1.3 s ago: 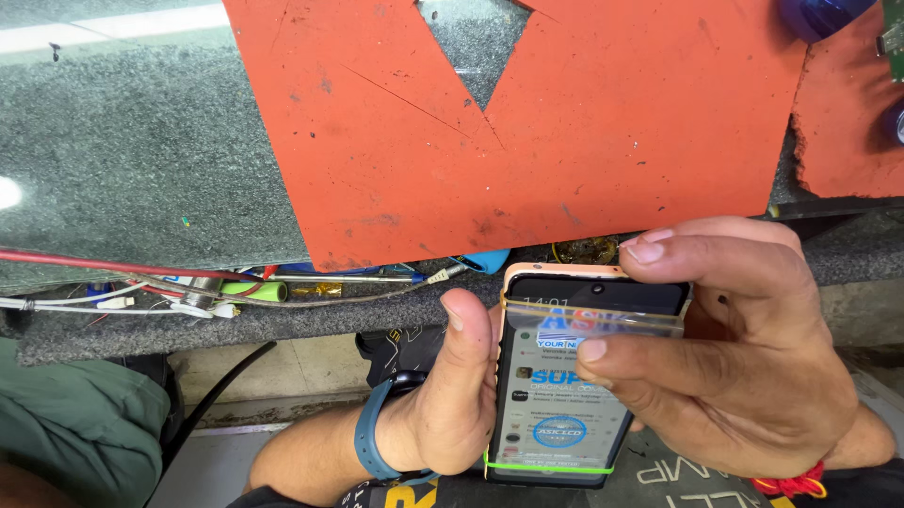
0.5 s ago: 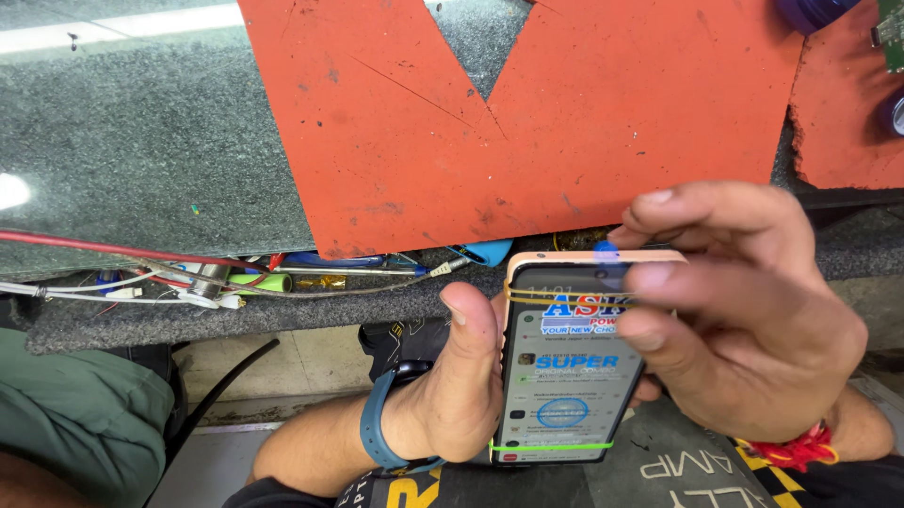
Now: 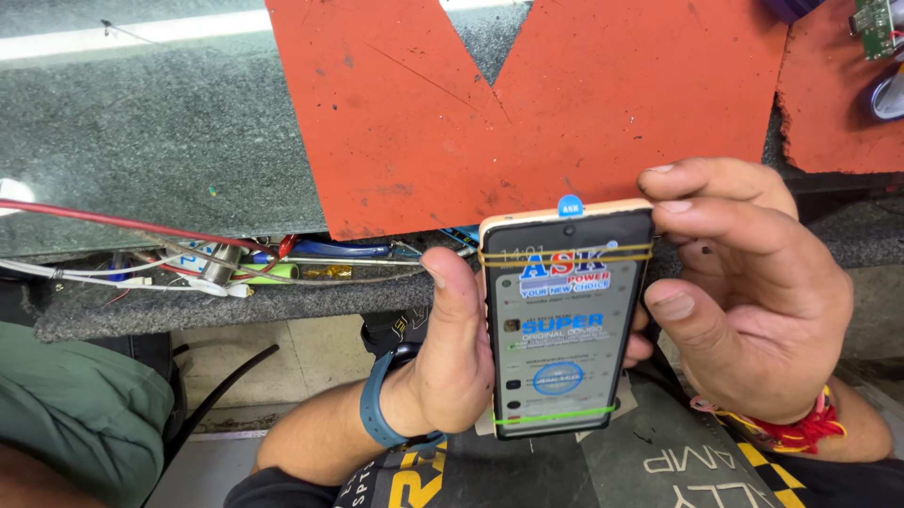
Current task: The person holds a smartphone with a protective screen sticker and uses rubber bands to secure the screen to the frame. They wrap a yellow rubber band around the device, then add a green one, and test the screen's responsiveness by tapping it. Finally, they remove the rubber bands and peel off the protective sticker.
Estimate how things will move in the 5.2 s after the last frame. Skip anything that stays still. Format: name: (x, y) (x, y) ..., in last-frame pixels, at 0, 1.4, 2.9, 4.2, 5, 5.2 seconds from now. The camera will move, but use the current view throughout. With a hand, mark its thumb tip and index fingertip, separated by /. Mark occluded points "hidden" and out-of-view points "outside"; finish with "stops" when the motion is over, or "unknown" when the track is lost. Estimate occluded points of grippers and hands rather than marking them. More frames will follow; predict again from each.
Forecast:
peach-framed smartphone: (561, 325) (484, 247) (541, 288) (471, 246) (473, 274) (479, 281)
yellow rubber band: (565, 255) (446, 167) (540, 269) (647, 108) stops
green rubber band: (555, 418) (525, 364) hidden hidden hidden hidden
printed screen protector film: (561, 325) (484, 247) (545, 291) (471, 246) (473, 274) (479, 281)
left hand: (417, 253)/(609, 261) (507, 256)/(531, 180) (583, 322)/(592, 239) (418, 241)/(388, 139) (412, 255)/(393, 190) (430, 261)/(411, 203)
right hand: (664, 288)/(675, 210) (558, 357)/(556, 334) (556, 285)/(589, 264) (578, 355)/(555, 332) (578, 368)/(559, 345) (576, 372)/(559, 351)

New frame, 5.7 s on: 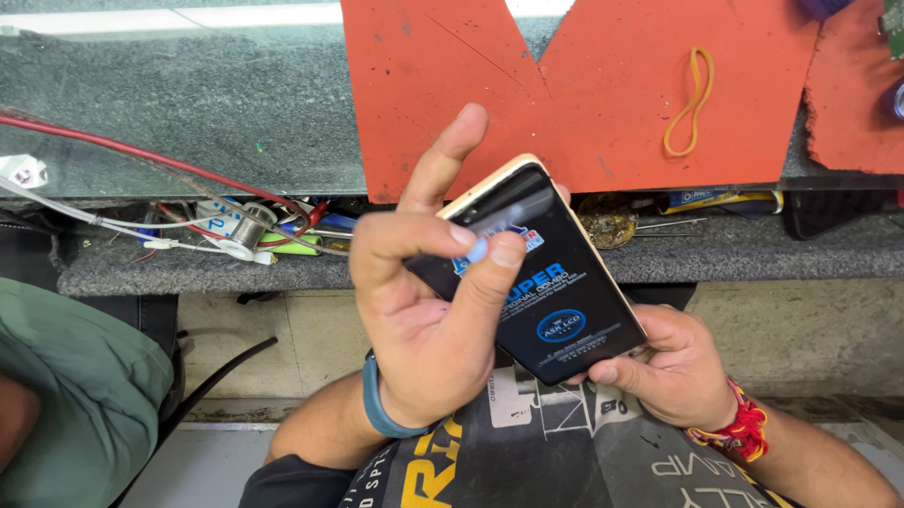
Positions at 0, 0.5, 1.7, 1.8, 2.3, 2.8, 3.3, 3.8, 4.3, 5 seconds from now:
peach-framed smartphone: (534, 277) (539, 281) (529, 280) (524, 270) (538, 238) (540, 235) (560, 258) (577, 273) (547, 242) (545, 243)
printed screen protector film: (534, 285) (526, 294) (529, 280) (524, 270) (538, 238) (540, 235) (560, 258) (577, 273) (547, 242) (545, 243)
left hand: (510, 246)/(458, 243) (518, 269)/(465, 264) (505, 254)/(460, 212) (498, 243)/(454, 202) (359, 203)/(503, 117) (373, 205)/(529, 116) (396, 234)/(567, 165) (412, 239)/(587, 169) (369, 191)/(560, 138) (373, 190)/(562, 132)
right hand: (602, 371)/(584, 354) (605, 375)/(587, 349) (593, 376)/(580, 343) (590, 374)/(575, 336) (587, 366)/(567, 328) (598, 366)/(568, 303) (595, 375)/(650, 256) (548, 395)/(589, 226) (575, 361)/(607, 285) (635, 321)/(662, 264)

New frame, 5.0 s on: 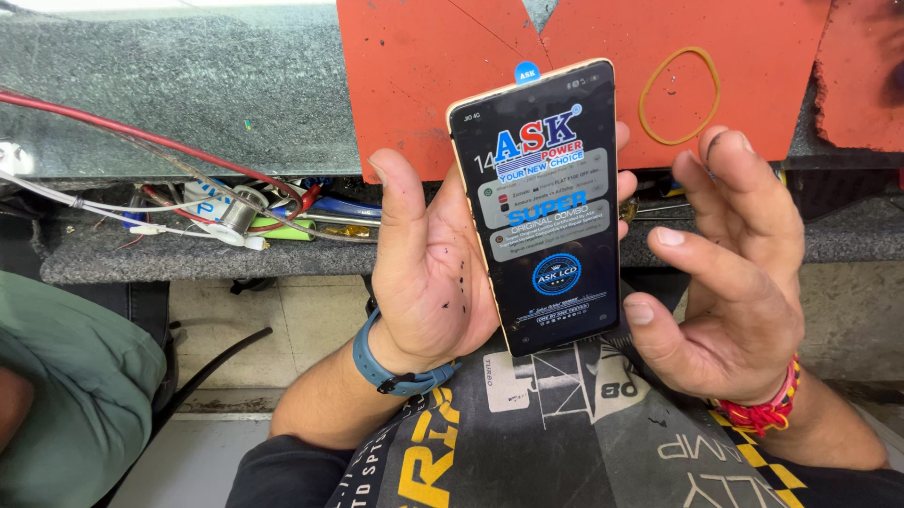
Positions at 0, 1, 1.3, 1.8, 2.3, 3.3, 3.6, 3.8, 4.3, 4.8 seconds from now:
peach-framed smartphone: (541, 212) (557, 225) (558, 225) (559, 227) (556, 229) (559, 242) (589, 272) (603, 289) (602, 294) (607, 299)
printed screen protector film: (541, 212) (557, 225) (558, 225) (559, 227) (556, 229) (559, 242) (589, 272) (603, 289) (610, 283) (607, 299)
left hand: (365, 155)/(558, 100) (406, 150)/(574, 118) (406, 148)/(579, 117) (408, 148)/(583, 122) (408, 160)/(587, 141) (429, 183)/(581, 158) (576, 266)/(608, 196) (599, 292)/(619, 224) (594, 295)/(613, 246) (594, 304)/(610, 260)
right hand: (632, 293)/(659, 234) (639, 294)/(672, 219) unknown

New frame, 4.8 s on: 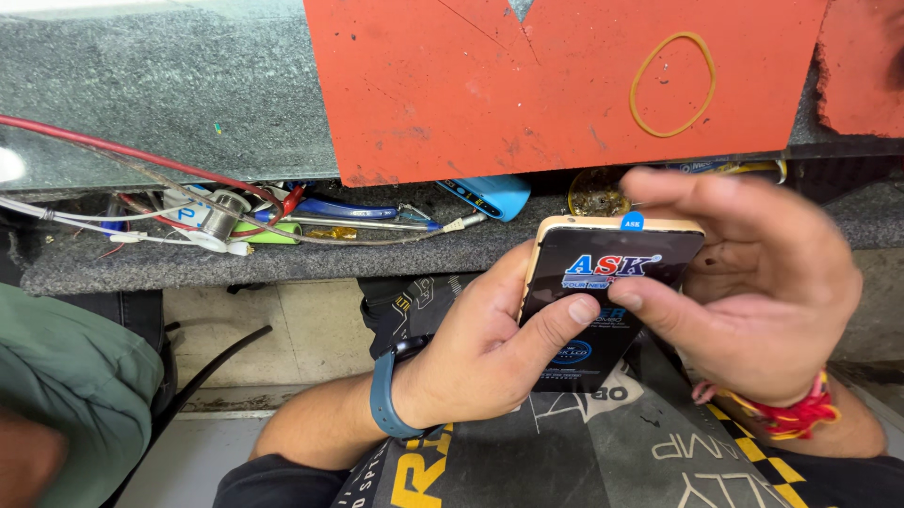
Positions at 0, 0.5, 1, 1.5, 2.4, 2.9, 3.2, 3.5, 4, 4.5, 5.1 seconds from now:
peach-framed smartphone: (599, 302) (600, 308) (588, 304) (579, 302) (581, 302) (581, 301) (588, 303) (586, 304) (571, 303) stops
printed screen protector film: (599, 302) (600, 308) (596, 290) (590, 285) (581, 302) (581, 301) (588, 303) (586, 300) (589, 301) (591, 300) (588, 311)
left hand: (585, 309)/(602, 260) (590, 316)/(606, 264) (576, 306)/(587, 258) (581, 295)/(536, 179) (572, 298)/(550, 223) (577, 299)/(553, 224) (586, 307)/(551, 218) (586, 310)/(550, 213) (535, 289)/(541, 218) (550, 274)/(539, 224) (550, 281)/(543, 234)
right hand: (631, 286)/(697, 199) (633, 271)/(650, 221) (604, 316)/(616, 303) (605, 296)/(616, 278) (621, 284)/(653, 207) (615, 283)/(642, 217) (617, 284)/(638, 214) (624, 293)/(628, 273) (591, 348)/(601, 332) (596, 338)/(601, 318) (621, 282)/(619, 223)

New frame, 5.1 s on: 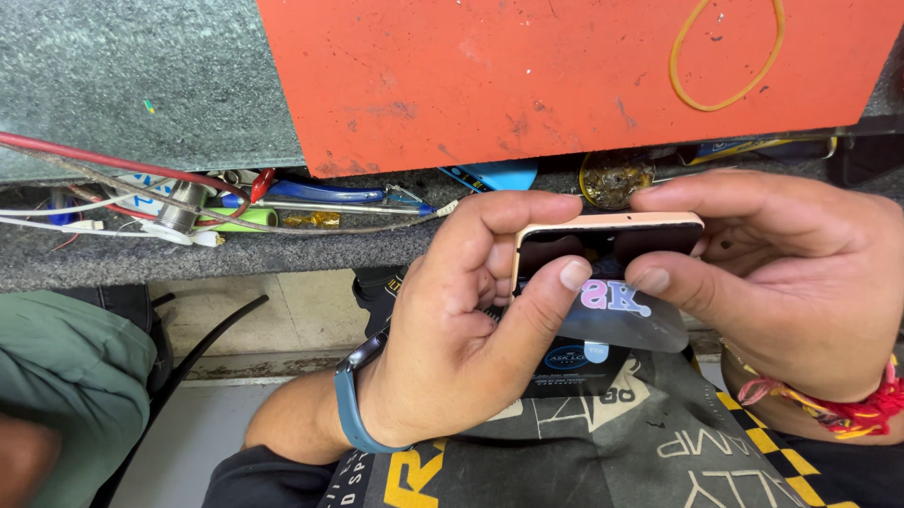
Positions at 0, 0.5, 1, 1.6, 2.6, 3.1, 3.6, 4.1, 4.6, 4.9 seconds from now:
peach-framed smartphone: (593, 299) (589, 302) (590, 305) (597, 312) (598, 312) (598, 316) (597, 314) (599, 318) (588, 301) (586, 295)
printed screen protector film: (610, 310) (612, 313) (590, 309) (603, 298) (610, 302) (610, 306) (608, 304) (614, 312) (598, 293) (592, 279)
left hand: (568, 277)/(562, 217) (556, 288)/(551, 221) (524, 306)/(553, 221) (581, 299)/(567, 238) (589, 296)/(566, 232) (586, 304)/(566, 238) (581, 302)/(569, 223) (585, 316)/(570, 223) (573, 295)/(548, 252) (565, 283)/(537, 251)
right hand: (651, 273)/(656, 201) (651, 269)/(659, 211) (657, 263)/(663, 212) (660, 273)/(669, 222) (655, 280)/(674, 219) (659, 285)/(677, 227) (656, 279)/(677, 222) (661, 298)/(678, 236) (636, 261)/(660, 196) (630, 258)/(649, 194)

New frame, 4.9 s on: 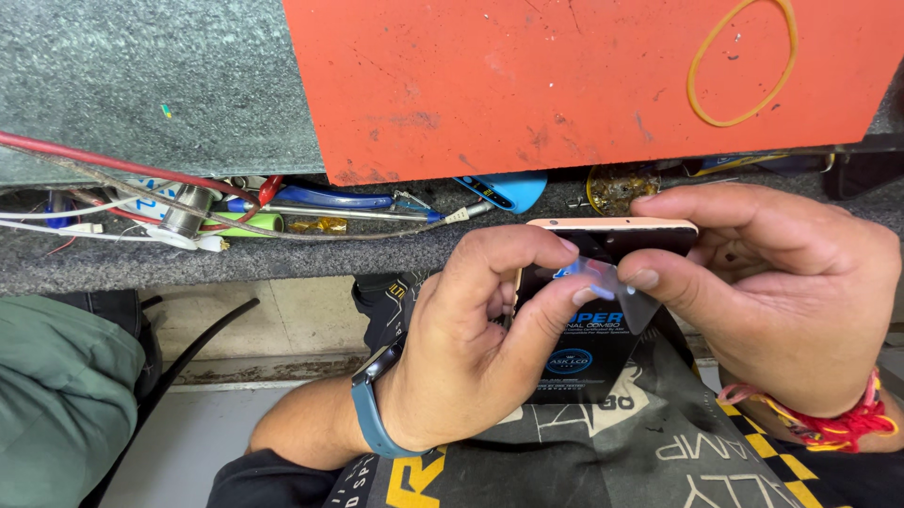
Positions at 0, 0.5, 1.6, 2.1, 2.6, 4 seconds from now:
peach-framed smartphone: (596, 305) (594, 307) (593, 308) (591, 308) (595, 315) (635, 374)
printed screen protector film: (605, 291) (605, 295) (608, 297) (610, 308) (598, 301) (659, 403)
left hand: (577, 294)/(550, 262) (579, 295)/(554, 216) (570, 298)/(559, 251) (562, 295)/(555, 279) (581, 304)/(568, 231) (615, 387)/(601, 307)
right hand: (639, 268)/(658, 205) (648, 280)/(662, 217) (636, 261)/(661, 207) (648, 262)/(664, 208) (667, 265)/(676, 219) (686, 368)/(737, 307)

